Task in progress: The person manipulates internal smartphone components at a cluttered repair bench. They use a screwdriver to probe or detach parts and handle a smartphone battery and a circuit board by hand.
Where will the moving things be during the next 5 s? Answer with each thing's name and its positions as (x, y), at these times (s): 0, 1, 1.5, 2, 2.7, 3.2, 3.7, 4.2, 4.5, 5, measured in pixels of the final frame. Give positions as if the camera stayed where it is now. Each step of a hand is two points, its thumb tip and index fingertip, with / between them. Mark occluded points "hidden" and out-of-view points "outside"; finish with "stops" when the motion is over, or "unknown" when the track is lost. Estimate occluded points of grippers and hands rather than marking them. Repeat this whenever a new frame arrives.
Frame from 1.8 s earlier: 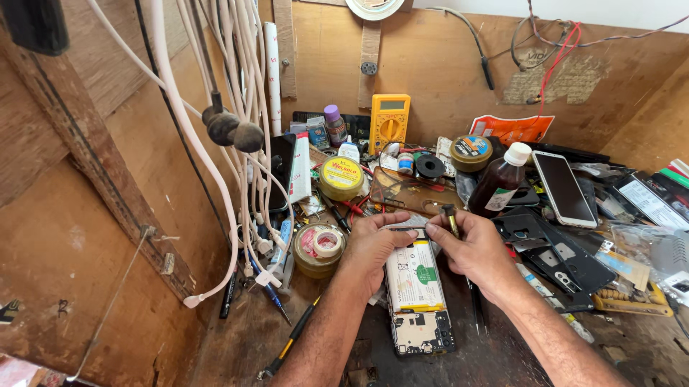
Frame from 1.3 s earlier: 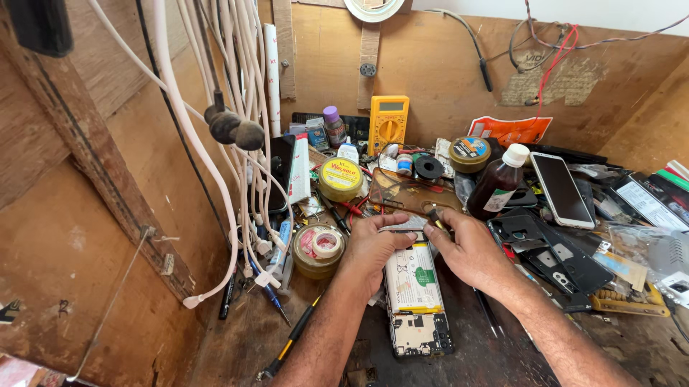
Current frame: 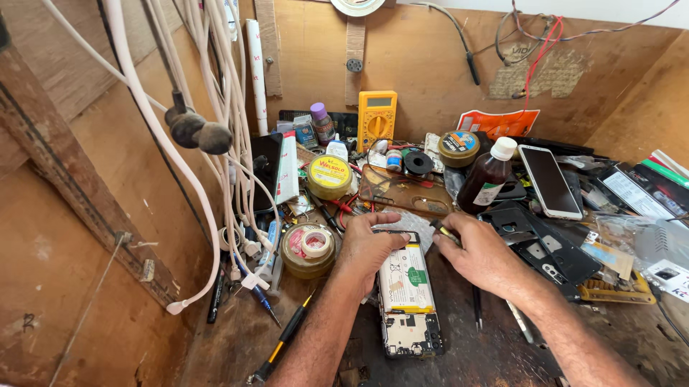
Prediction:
small yellow and black screwdriver: (449, 234) (436, 232) (426, 235) (448, 222) (439, 224) (441, 223) (443, 225) (444, 225) (442, 224) (432, 225)
right hand: (436, 238)/(445, 235) (423, 238)/(426, 228) (423, 242)/(425, 232) (429, 219)/(423, 226) (422, 225)/(416, 229) (421, 225)/(413, 227) (423, 227)/(417, 229) (425, 224)/(419, 229) (420, 228)/(417, 229) (419, 227)/(425, 216)

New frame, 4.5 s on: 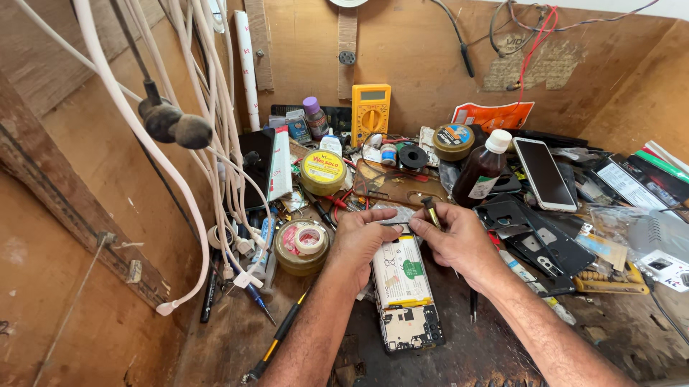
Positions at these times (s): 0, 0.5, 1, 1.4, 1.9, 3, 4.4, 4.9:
small yellow and black screwdriver: (435, 218) (426, 220) (446, 235) (463, 234) (455, 240) (436, 222) stops
left hand: (399, 229)/(398, 213) (401, 232)/(398, 214) (401, 231)/(402, 220) stops
right hand: (413, 223)/(410, 224) (412, 222)/(418, 210) (436, 244)/(440, 231) (444, 240)/(452, 234) (437, 252)/(441, 243) (418, 220)/(414, 226) stops

